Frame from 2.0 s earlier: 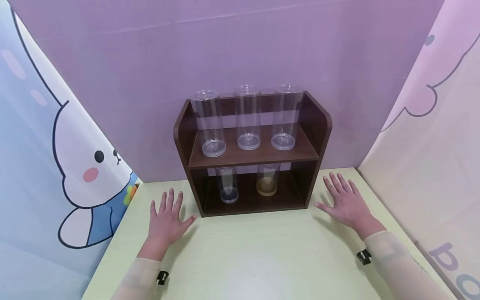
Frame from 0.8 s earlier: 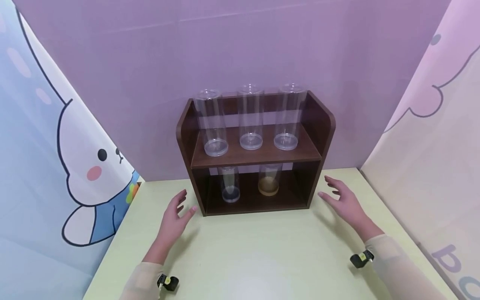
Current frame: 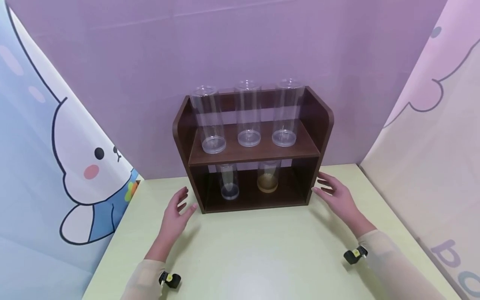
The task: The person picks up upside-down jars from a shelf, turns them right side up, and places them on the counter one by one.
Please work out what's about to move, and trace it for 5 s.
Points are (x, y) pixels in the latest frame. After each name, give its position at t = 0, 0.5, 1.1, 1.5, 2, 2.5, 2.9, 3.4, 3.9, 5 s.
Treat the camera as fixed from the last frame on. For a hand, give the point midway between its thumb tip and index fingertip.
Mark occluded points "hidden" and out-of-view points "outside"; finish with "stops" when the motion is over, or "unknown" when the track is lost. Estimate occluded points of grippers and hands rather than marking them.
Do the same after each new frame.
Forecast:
left hand: (190, 196) (189, 196) (189, 197) (191, 204) (208, 211) (219, 208) (224, 201) (224, 190) (226, 184) (228, 183)

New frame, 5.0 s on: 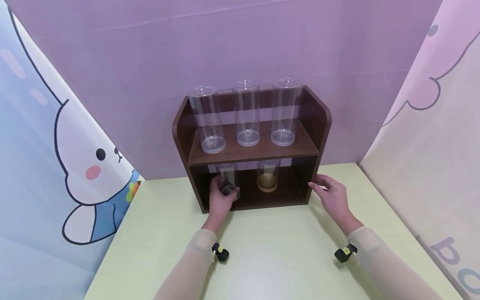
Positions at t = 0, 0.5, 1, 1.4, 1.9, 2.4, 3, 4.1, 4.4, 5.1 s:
clear jar with clear lid: (229, 181) (231, 185) (232, 191) (233, 197) (236, 206) (235, 205) (241, 208) (252, 214) (253, 212) (251, 206)
left hand: (228, 182) (232, 189) (233, 195) (235, 201) (237, 210) (236, 211) (241, 214) (250, 221) (249, 219) (240, 215)
right hand: (310, 181) (310, 181) (309, 181) (309, 181) (309, 181) (309, 187) (273, 195) (253, 200) (255, 201) (266, 192)

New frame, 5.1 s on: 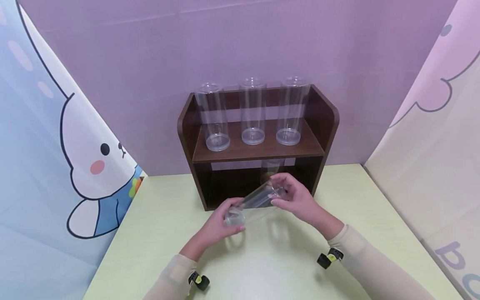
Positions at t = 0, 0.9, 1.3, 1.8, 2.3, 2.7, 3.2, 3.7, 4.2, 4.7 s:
clear jar with clear lid: (255, 205) (253, 199) (251, 202) (248, 205) (246, 206) (242, 206) (227, 210) (211, 212) stops
left hand: (243, 214) (230, 204) (226, 201) (225, 202) (225, 200) (221, 198) (216, 198) (210, 198) stops
right hand: (270, 191) (276, 195) (272, 202) (268, 209) (265, 214) (264, 215) (269, 216) (270, 219) stops

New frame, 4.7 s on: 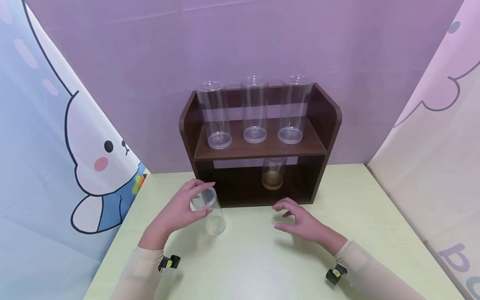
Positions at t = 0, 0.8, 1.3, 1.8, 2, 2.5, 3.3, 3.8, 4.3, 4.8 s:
left hand: (212, 197) (216, 199) (211, 197) (188, 179) (187, 172) (190, 161) stops
right hand: (272, 219) (271, 219) (272, 219) (272, 220) (273, 220) (274, 220) (274, 220) (276, 200) (280, 185) (279, 176)

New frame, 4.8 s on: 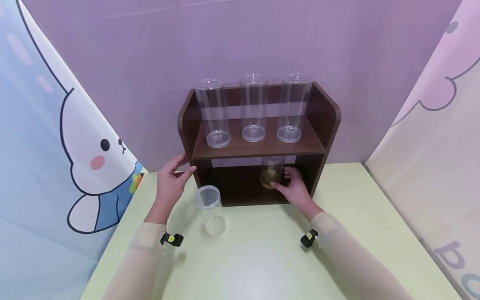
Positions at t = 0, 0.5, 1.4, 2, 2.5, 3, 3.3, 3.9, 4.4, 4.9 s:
clear jar with wooden lid: (272, 172) (272, 172) (272, 171) (273, 171) (271, 176) (270, 185) (271, 191) (275, 198) stops
left hand: (191, 159) (191, 159) (191, 159) (191, 158) (191, 159) (191, 159) (191, 159) (189, 160) (186, 167) (223, 187)
right hand: (278, 175) (275, 172) (271, 172) (271, 172) (270, 181) (270, 192) (272, 199) (275, 204) stops

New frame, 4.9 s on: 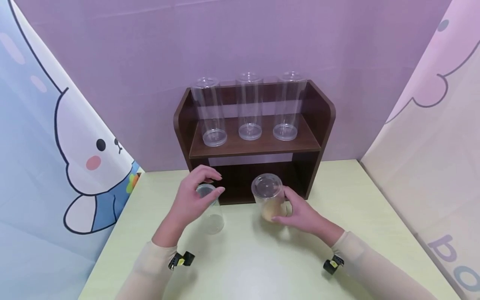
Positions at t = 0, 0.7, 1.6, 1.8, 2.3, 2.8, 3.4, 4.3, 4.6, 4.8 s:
clear jar with wooden lid: (269, 197) (263, 200) (259, 205) (258, 206) (259, 206) (264, 207) (269, 206) (271, 205) (270, 202) (268, 201)
left hand: (220, 185) (243, 193) (256, 197) (256, 198) (251, 201) (245, 205) stops
right hand: (271, 205) (266, 208) (262, 214) (262, 213) (266, 210) (271, 207) (276, 204) (281, 199) (289, 193) (291, 190)

